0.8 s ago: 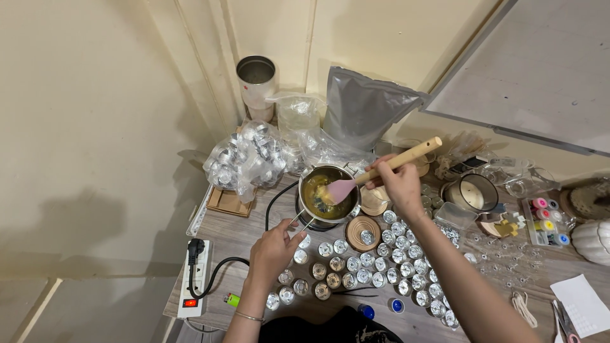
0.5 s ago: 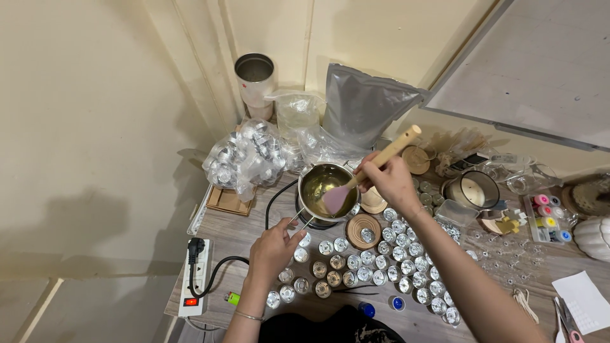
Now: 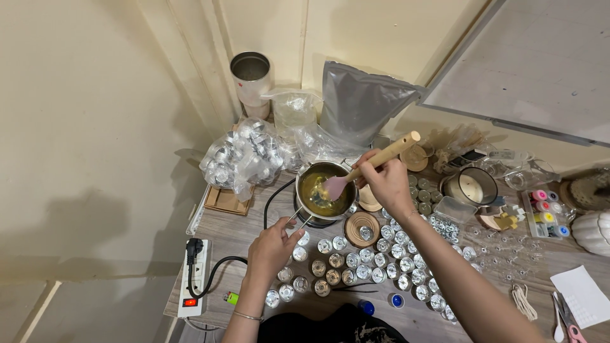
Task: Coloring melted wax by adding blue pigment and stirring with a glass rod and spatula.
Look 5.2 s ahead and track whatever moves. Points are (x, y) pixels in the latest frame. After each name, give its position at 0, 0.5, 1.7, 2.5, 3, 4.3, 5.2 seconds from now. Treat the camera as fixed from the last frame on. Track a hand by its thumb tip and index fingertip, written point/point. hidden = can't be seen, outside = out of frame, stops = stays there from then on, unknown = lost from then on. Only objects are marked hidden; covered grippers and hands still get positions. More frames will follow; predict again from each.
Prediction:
pink silicone spatula with wooden handle: (372, 163) (364, 172) (367, 170) (361, 170) (355, 173) (347, 179) (339, 180)
right hand: (363, 164)/(358, 168) (355, 174)/(355, 176) (359, 171)/(357, 171) (351, 171)/(351, 173) (350, 173)/(344, 174) (339, 184)/(338, 182) (332, 186)/(333, 187)

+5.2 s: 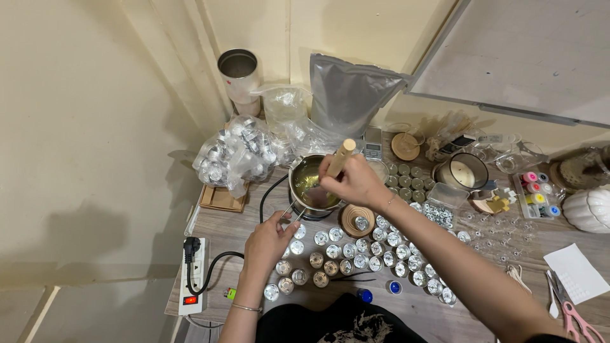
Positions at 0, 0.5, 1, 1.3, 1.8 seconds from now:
pink silicone spatula with wooden handle: (332, 171) (334, 163) (340, 163) (334, 158) (342, 164)
right hand: (324, 177)/(326, 178) (324, 170)/(329, 167) (332, 172)/(334, 170) (323, 168)/(326, 164) (333, 171)/(335, 172)

